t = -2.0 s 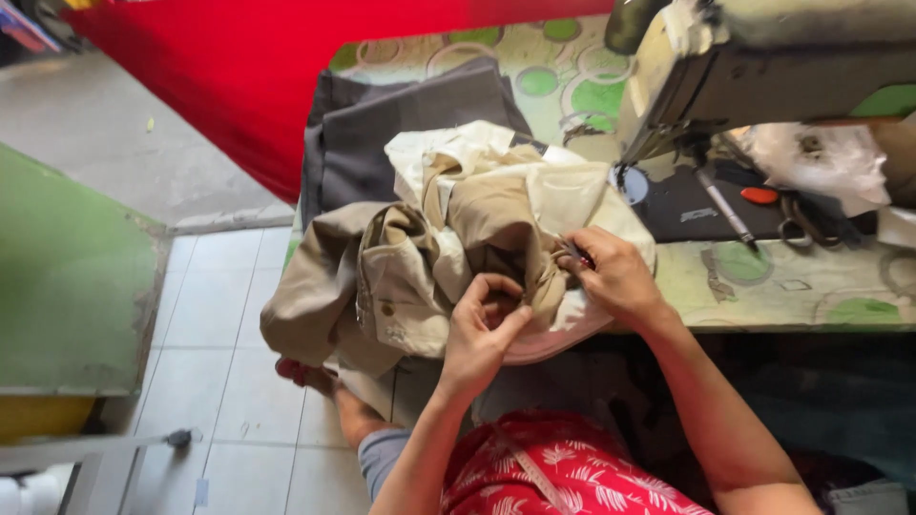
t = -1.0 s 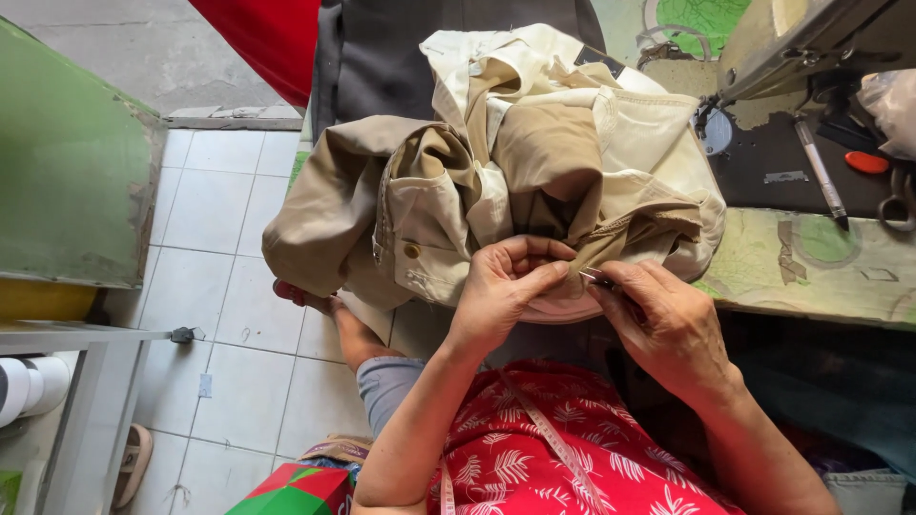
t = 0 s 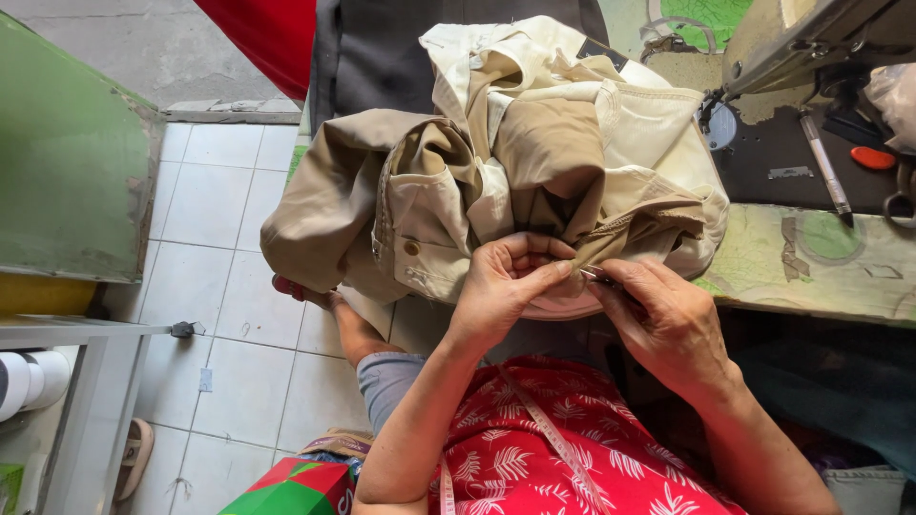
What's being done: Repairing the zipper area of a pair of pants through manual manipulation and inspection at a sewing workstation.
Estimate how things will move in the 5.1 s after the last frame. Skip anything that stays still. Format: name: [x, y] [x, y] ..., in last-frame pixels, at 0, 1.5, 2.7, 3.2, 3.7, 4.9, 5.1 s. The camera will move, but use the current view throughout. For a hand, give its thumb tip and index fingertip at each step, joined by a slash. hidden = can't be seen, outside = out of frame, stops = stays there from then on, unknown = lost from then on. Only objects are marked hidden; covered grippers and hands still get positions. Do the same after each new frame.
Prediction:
small metal thread snips: [600, 278] [600, 278] hidden [594, 290] [622, 294] [659, 303] [647, 292]
right hand: [589, 285]/[589, 270] [592, 284]/[592, 272] [603, 282]/[622, 259] [587, 280]/[599, 277] [606, 279]/[620, 272] [624, 283]/[623, 271] [626, 281]/[621, 263]

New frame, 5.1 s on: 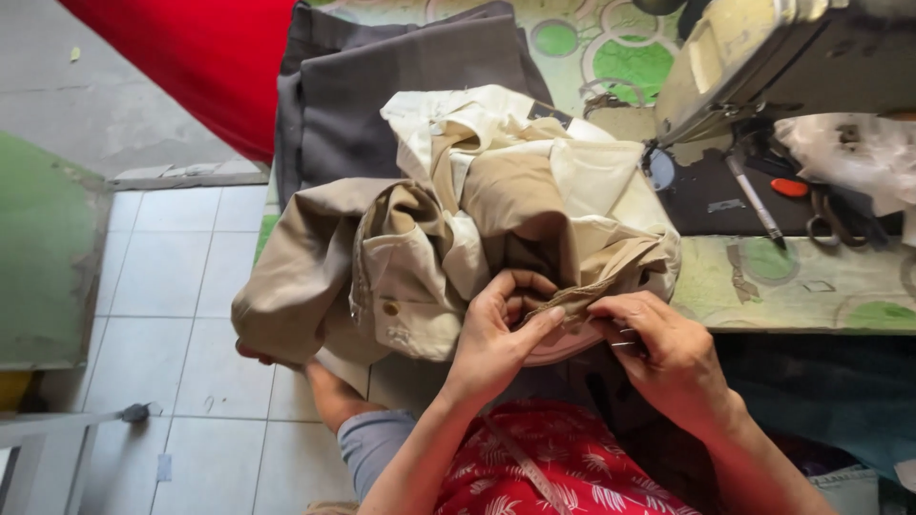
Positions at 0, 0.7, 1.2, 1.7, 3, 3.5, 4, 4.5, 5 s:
khaki pants with cream lining: [467, 226] [476, 233] [482, 236] [488, 241] [486, 241] [483, 246] stops
small metal thread snips: [624, 336] [640, 342] [628, 324] [583, 357] [569, 351] [600, 345] [600, 351] [604, 350] [611, 344]
left hand: [563, 310]/[553, 292] [561, 315]/[556, 293] [546, 345]/[550, 327] [545, 340]/[539, 307] [543, 335]/[540, 307] [541, 345]/[545, 308] [536, 327]/[548, 310] [554, 334]/[552, 325] [543, 327]/[554, 322]
right hand: [603, 327]/[597, 311] [600, 326]/[600, 320] [591, 316]/[592, 309] [544, 346]/[551, 338] [546, 332]/[549, 334] [556, 337]/[556, 333] [559, 352]/[559, 350] [562, 339]/[564, 342] [570, 337]/[572, 343]

